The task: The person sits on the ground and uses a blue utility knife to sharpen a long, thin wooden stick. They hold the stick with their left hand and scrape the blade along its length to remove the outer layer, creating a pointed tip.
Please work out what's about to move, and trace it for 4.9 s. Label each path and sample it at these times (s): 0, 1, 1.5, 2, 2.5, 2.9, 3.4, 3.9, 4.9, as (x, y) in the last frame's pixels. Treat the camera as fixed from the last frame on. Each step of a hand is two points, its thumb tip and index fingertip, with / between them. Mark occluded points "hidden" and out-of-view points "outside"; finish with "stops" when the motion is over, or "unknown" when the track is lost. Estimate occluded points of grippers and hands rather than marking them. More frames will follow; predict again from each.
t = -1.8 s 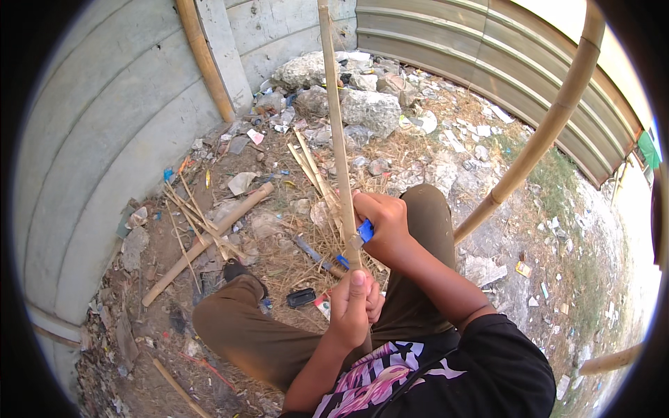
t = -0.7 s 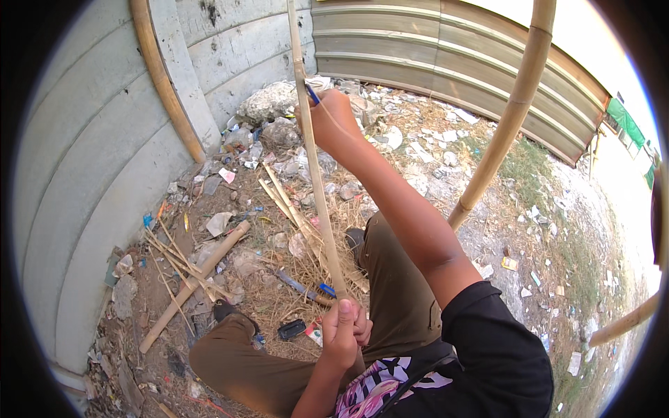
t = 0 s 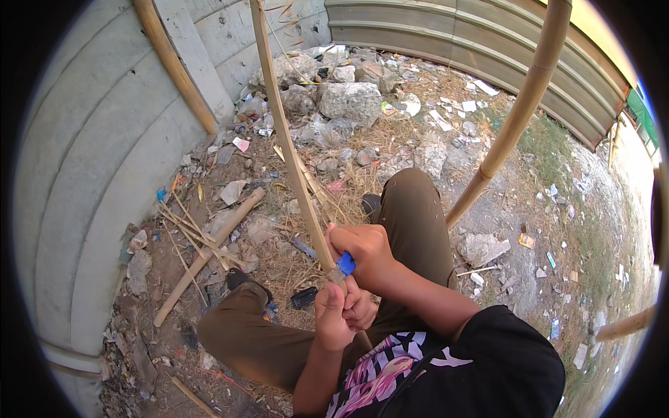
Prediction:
long thin bamboo stick: (293, 172) (312, 160) (313, 166) (354, 169) (358, 168) (343, 168) (368, 156) (336, 168) (329, 161)
blue utility knife: (346, 263) (335, 163) (358, 254) (374, 196) (377, 191) (365, 197) (365, 38) (365, 236) (362, 240)
left hand: (324, 285)/(347, 308) (334, 278)/(354, 308) (343, 271)/(359, 293) (368, 271)/(376, 293) (373, 267)/(380, 291) (364, 267)/(374, 290) (378, 267)/(385, 291) (356, 264)/(369, 286) (351, 270)/(364, 293)
right hand: (328, 236)/(340, 250) (320, 158)/(328, 157) (351, 223)/(363, 236) (348, 192)/(360, 197) (351, 187)/(364, 188) (351, 190)/(357, 191) (348, 51)/(357, 62) (352, 220)/(360, 223) (349, 212)/(358, 226)

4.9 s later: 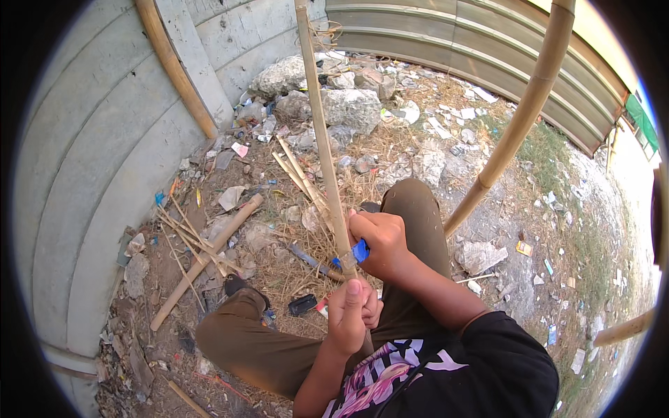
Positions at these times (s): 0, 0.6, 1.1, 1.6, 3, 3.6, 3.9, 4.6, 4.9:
long thin bamboo stick: (328, 172) (311, 176) (331, 175) (345, 171) (362, 158) (276, 211) (307, 230) (312, 257) (242, 275)
blue utility knife: (361, 251) (355, 264) (364, 249) (368, 217) (363, 66) (339, 191) (326, 221) (331, 207) (326, 221)
left hand: (350, 281)/(362, 303) (344, 280)/(359, 299) (354, 276)/(366, 298) (364, 272)/(374, 293) (372, 266)/(379, 289) (280, 258)/(296, 287) (311, 301)/(330, 317) (359, 328)/(349, 306) (177, 283)/(207, 267)
right hand: (348, 223)/(357, 237) (347, 239)/(355, 248) (355, 239)/(361, 238) (357, 209)/(364, 215) (349, 77)/(356, 88) (310, 186)/(304, 207) (298, 224)/(307, 237) (305, 189)/(305, 208) (298, 220)/(309, 231)

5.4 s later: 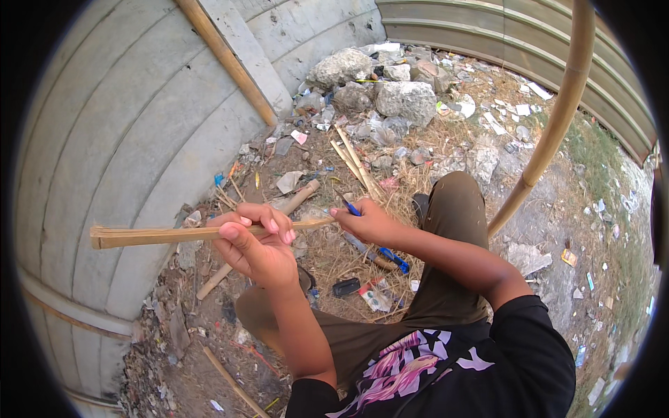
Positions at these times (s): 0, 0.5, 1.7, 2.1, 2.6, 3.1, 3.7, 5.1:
long thin bamboo stick: (267, 228) (319, 244) (355, 241) (357, 240) (347, 240) (354, 242) (362, 243) (321, 228)
blue utility knife: (354, 211) (359, 251) (362, 251) (367, 240) (361, 251) (361, 252) (373, 232) (372, 216)
left hand: (217, 233)/(244, 225) (269, 260)/(292, 255) (301, 273)/(319, 257) (301, 273)/(321, 257) (293, 276)/(313, 257) (300, 288)/(322, 261) (314, 285)/(332, 261) (237, 260)/(264, 253)
right hand: (334, 214)/(351, 232) (349, 255)/(365, 266) (360, 255)/(372, 265) (368, 254)/(374, 257) (357, 262)/(367, 271) (360, 259)/(371, 268) (370, 248)/(376, 252) (370, 230)/(373, 230)

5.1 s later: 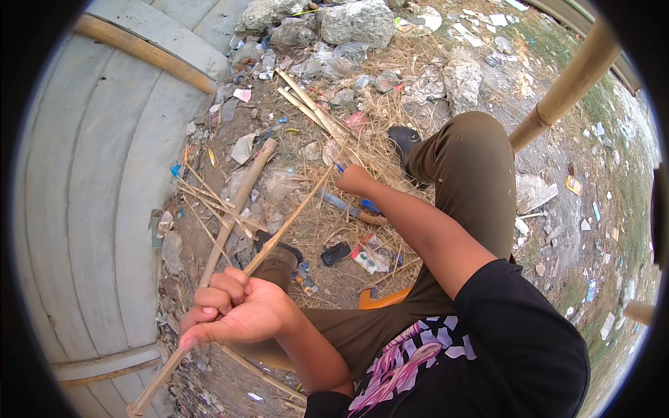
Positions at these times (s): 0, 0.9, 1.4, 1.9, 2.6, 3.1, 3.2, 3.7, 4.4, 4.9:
long thin bamboo stick: (266, 251) (248, 340) (298, 329) (291, 325) (302, 329) (279, 329) (293, 327) (305, 330) (236, 291) (212, 290)
blue utility knife: (341, 169) (345, 252) (338, 269) (316, 274) (337, 270) (309, 280) (331, 267) (338, 274) (362, 204) (296, 227)
left hand: (182, 347)/(209, 314) (162, 381)/(192, 367) outside/(255, 376) outside/(248, 371) outside/(270, 375) (210, 416)/(242, 365) outside/(249, 367) outside/(268, 377) outside/(141, 406) (110, 388)/(143, 351)
right hand: (343, 186)/(346, 185) (332, 266)/(353, 280) (337, 278)/(355, 281) (328, 284)/(347, 285) (340, 281)/(358, 287) (319, 285)/(341, 288) (332, 285)/(351, 288) (345, 282)/(360, 284) (381, 209)/(381, 206) (298, 234)/(307, 242)

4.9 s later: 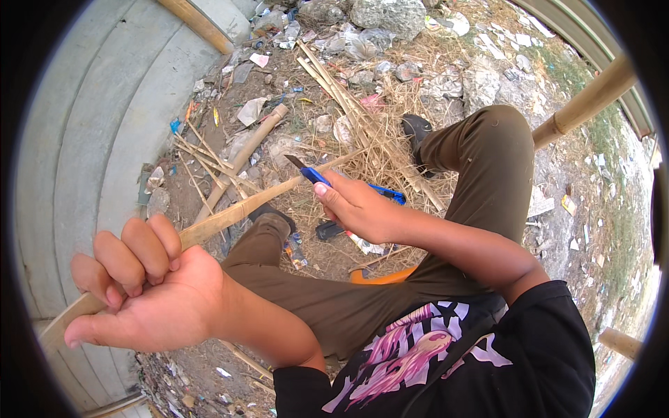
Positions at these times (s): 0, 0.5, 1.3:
long thin bamboo stick: (225, 218) (240, 229) (256, 239)
blue utility knife: (317, 179) (301, 204) (308, 204)
left hand: (64, 338)/(115, 290) (96, 378)/(154, 302) (131, 405)/(173, 319)
right hand: (320, 184)/(324, 198) (314, 215)/(335, 223) (324, 207)/(343, 226)

